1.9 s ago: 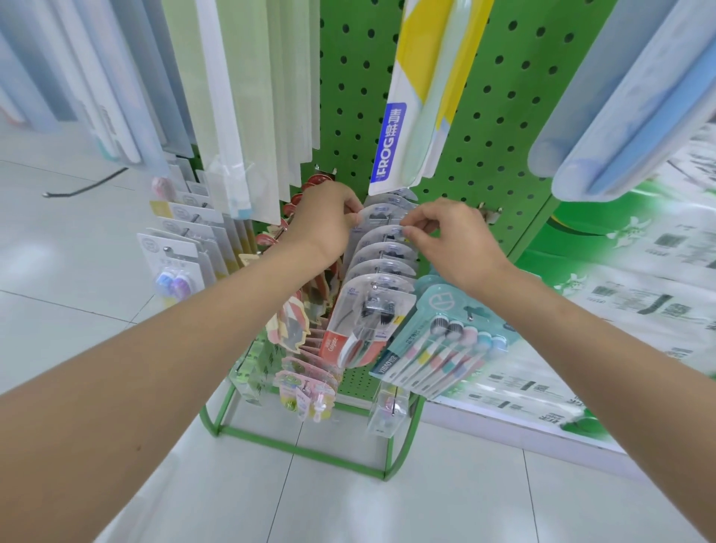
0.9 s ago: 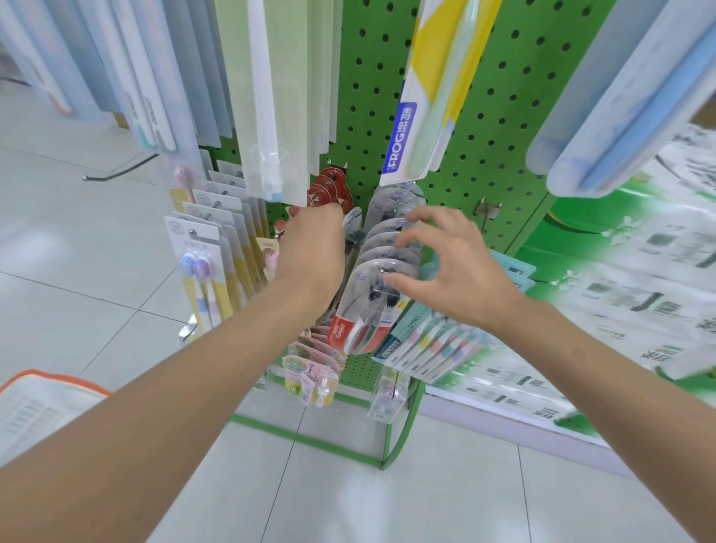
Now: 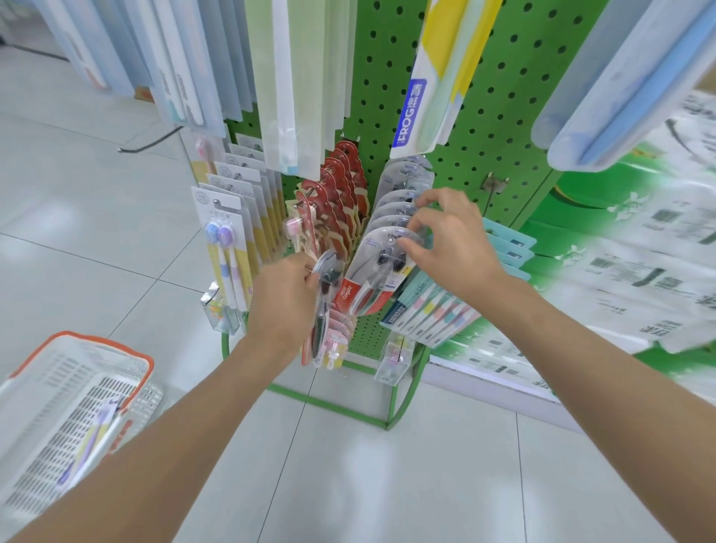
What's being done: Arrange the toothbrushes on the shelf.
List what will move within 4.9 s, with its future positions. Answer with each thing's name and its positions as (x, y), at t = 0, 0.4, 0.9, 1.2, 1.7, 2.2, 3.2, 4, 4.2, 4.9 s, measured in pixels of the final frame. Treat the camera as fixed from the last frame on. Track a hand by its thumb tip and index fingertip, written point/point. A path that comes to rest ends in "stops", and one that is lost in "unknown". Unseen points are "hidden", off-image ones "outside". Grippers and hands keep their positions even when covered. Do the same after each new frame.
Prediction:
red and white Colgate toothbrush twin pack: (323, 302) (325, 313) (319, 351) (356, 382) (363, 371) (358, 352) (333, 389) (340, 411) (342, 407) (357, 353)
left hand: (310, 273)/(314, 281) (303, 280)/(314, 281) (300, 279)/(312, 287) (340, 290)/(353, 298) (332, 286)/(339, 285) (328, 272)/(328, 268) (294, 325)/(333, 333) (314, 338)/(339, 346) (355, 357)/(354, 322) (336, 294)/(347, 293)
right hand: (401, 238)/(410, 241) (404, 245)/(411, 225) (376, 291)/(367, 270) (388, 307)/(384, 333) (358, 353)/(361, 338) (353, 401)/(355, 375) (356, 441)/(357, 412) (363, 363)/(372, 351) (347, 339)/(347, 331) (389, 310)/(370, 302)

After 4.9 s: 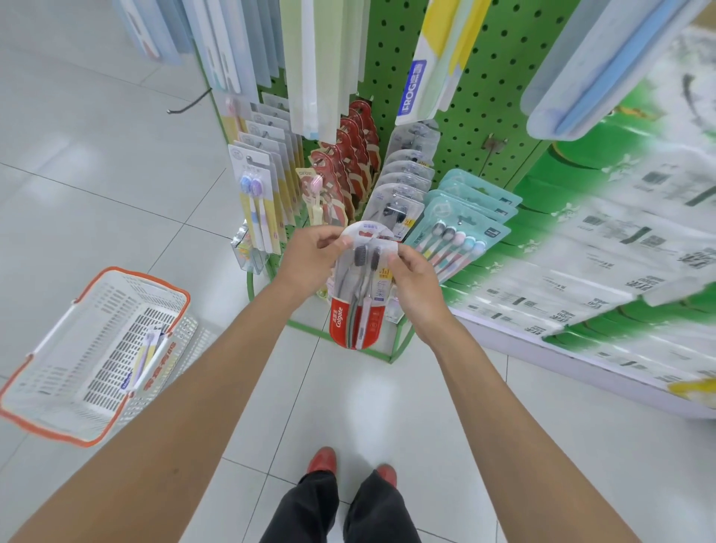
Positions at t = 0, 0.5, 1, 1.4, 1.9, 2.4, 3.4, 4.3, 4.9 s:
red and white Colgate toothbrush twin pack: (362, 287) (337, 215) (366, 166) (372, 163) (380, 162) (377, 162) (383, 158) (403, 145) hidden
red and white Colgate toothbrush twin pack: hidden hidden hidden hidden hidden hidden (412, 133) (408, 135) (391, 143)
left hand: (347, 240)/(356, 239) (331, 185)/(329, 209) (360, 153)/(358, 169) (355, 140)/(359, 155) (359, 147)/(372, 135) (355, 148)/(369, 137) (376, 146)/(388, 143) (400, 135)/(405, 137) (377, 130)/(381, 137)
right hand: (389, 255)/(375, 247) (438, 179)/(421, 162) (423, 157)/(411, 156) (421, 158)/(409, 164) (418, 156)/(409, 163) (418, 157)/(411, 163) (420, 158)/(413, 161) (426, 150)/(424, 151) (425, 150)/(424, 150)

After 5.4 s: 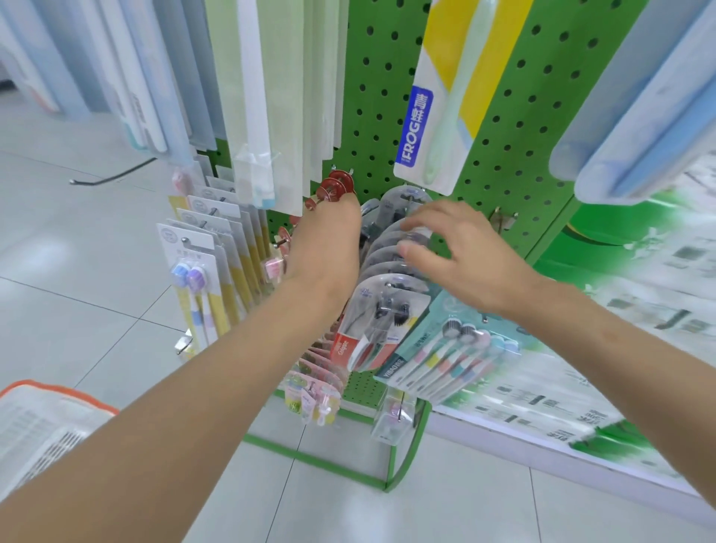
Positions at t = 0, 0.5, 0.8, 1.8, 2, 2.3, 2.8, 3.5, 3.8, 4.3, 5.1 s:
red and white Colgate toothbrush twin pack: (367, 230) (338, 285) (317, 319) (320, 446) (342, 522) (347, 493) (337, 505) (331, 523) (305, 540) outside (354, 476)
left hand: (334, 222)/(346, 221) (318, 263)/(322, 263) (306, 299)/(307, 294) (280, 335)/(287, 331) (295, 364)/(304, 354) (303, 401)/(312, 384) (288, 419)/(288, 403) (288, 442)/(319, 432) (264, 456)/(294, 443) (316, 478)/(342, 462) (317, 371)/(324, 341)
right hand: (399, 242)/(398, 229) (400, 287)/(405, 276) (400, 281)/(409, 278) (374, 353)/(363, 345) (386, 387)/(373, 405) (377, 420)/(354, 434) (374, 526)/(345, 515) outside outside (365, 478)/(370, 444) (348, 403)/(347, 377)

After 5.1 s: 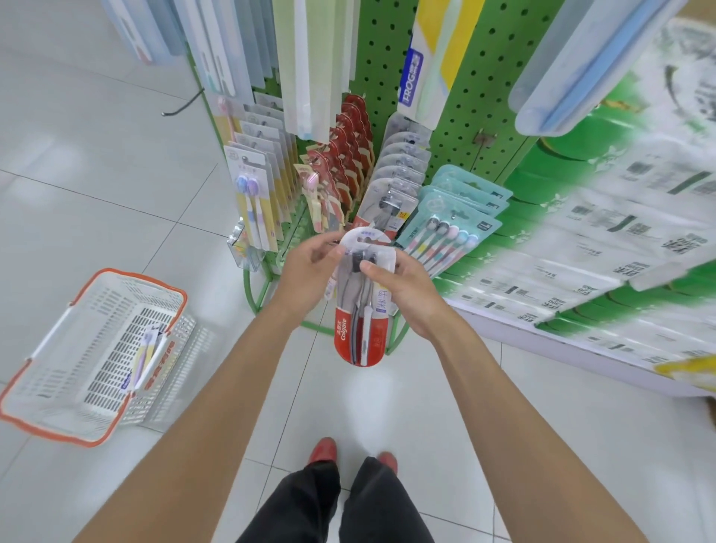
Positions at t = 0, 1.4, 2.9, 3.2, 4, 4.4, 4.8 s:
red and white Colgate toothbrush twin pack: (364, 299) (343, 211) (378, 152) stops
left hand: (342, 247)/(346, 230) (338, 173)/(334, 200) (344, 132)/(362, 140) (351, 128)/(362, 136) (355, 126)/(368, 119) (358, 119)/(371, 109) (360, 121)/(370, 127)
right hand: (360, 266)/(360, 253) (436, 174)/(423, 156) (418, 139)/(407, 129) (416, 140)/(409, 138) stops

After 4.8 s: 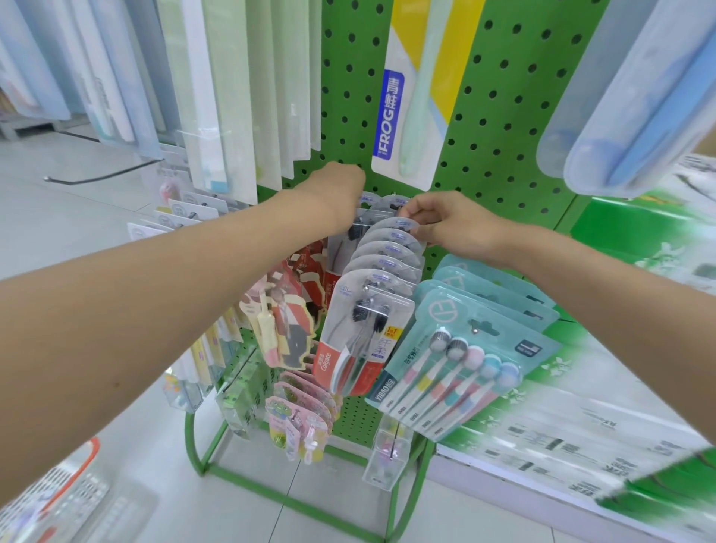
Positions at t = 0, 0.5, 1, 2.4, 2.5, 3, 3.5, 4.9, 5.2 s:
red and white Colgate toothbrush twin pack: (350, 237) (351, 233) (376, 216) (393, 214) stops
red and white Colgate toothbrush twin pack: (394, 202) (394, 202) (394, 202) (390, 202) (387, 202) (363, 212) (341, 236) (264, 344) (244, 395)
left hand: (332, 205)/(343, 207) (332, 209)/(352, 207) (364, 221)/(376, 215) (384, 207)/(380, 210) (384, 207)/(380, 209) (348, 194)/(354, 194) (320, 208)/(328, 220) (256, 305)/(263, 291) (241, 335)/(251, 325)
right hand: (408, 233)/(397, 232) (408, 237)/(400, 232) (410, 233)/(420, 226) (424, 221)/(421, 234) (423, 221)/(421, 234) (421, 221)/(419, 234) (369, 305)/(366, 233) (380, 285)/(390, 281) (383, 283)/(391, 278)

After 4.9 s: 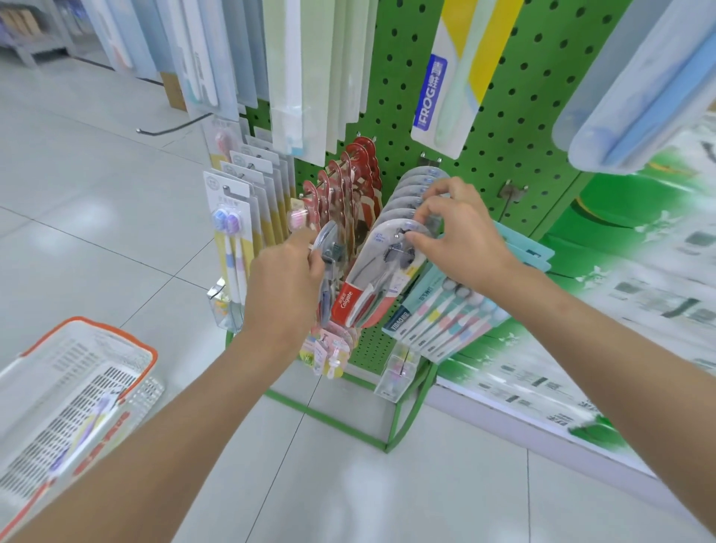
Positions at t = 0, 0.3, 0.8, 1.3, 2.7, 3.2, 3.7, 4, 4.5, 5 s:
red and white Colgate toothbrush twin pack: (328, 272) (316, 304) (329, 341) (342, 375) (317, 379) (335, 414) (348, 453) (341, 423) (360, 369) (317, 290)
left hand: (311, 245)/(314, 235) (300, 268)/(305, 260) (297, 273)/(303, 273) (315, 262)/(326, 261) (274, 311)/(307, 316) (298, 333)/(331, 337) (325, 357)/(359, 362) (354, 374)/(358, 336) (354, 304)/(364, 278) (333, 251)/(332, 259)
right hand: (407, 235)/(416, 232) (410, 234)/(417, 230) (384, 264)/(381, 236) (379, 263)/(359, 273) (339, 446)/(337, 424) (343, 407)/(348, 389) (377, 336)/(368, 354) (359, 317)/(363, 338) (388, 317)/(389, 350) (403, 267)/(391, 256)

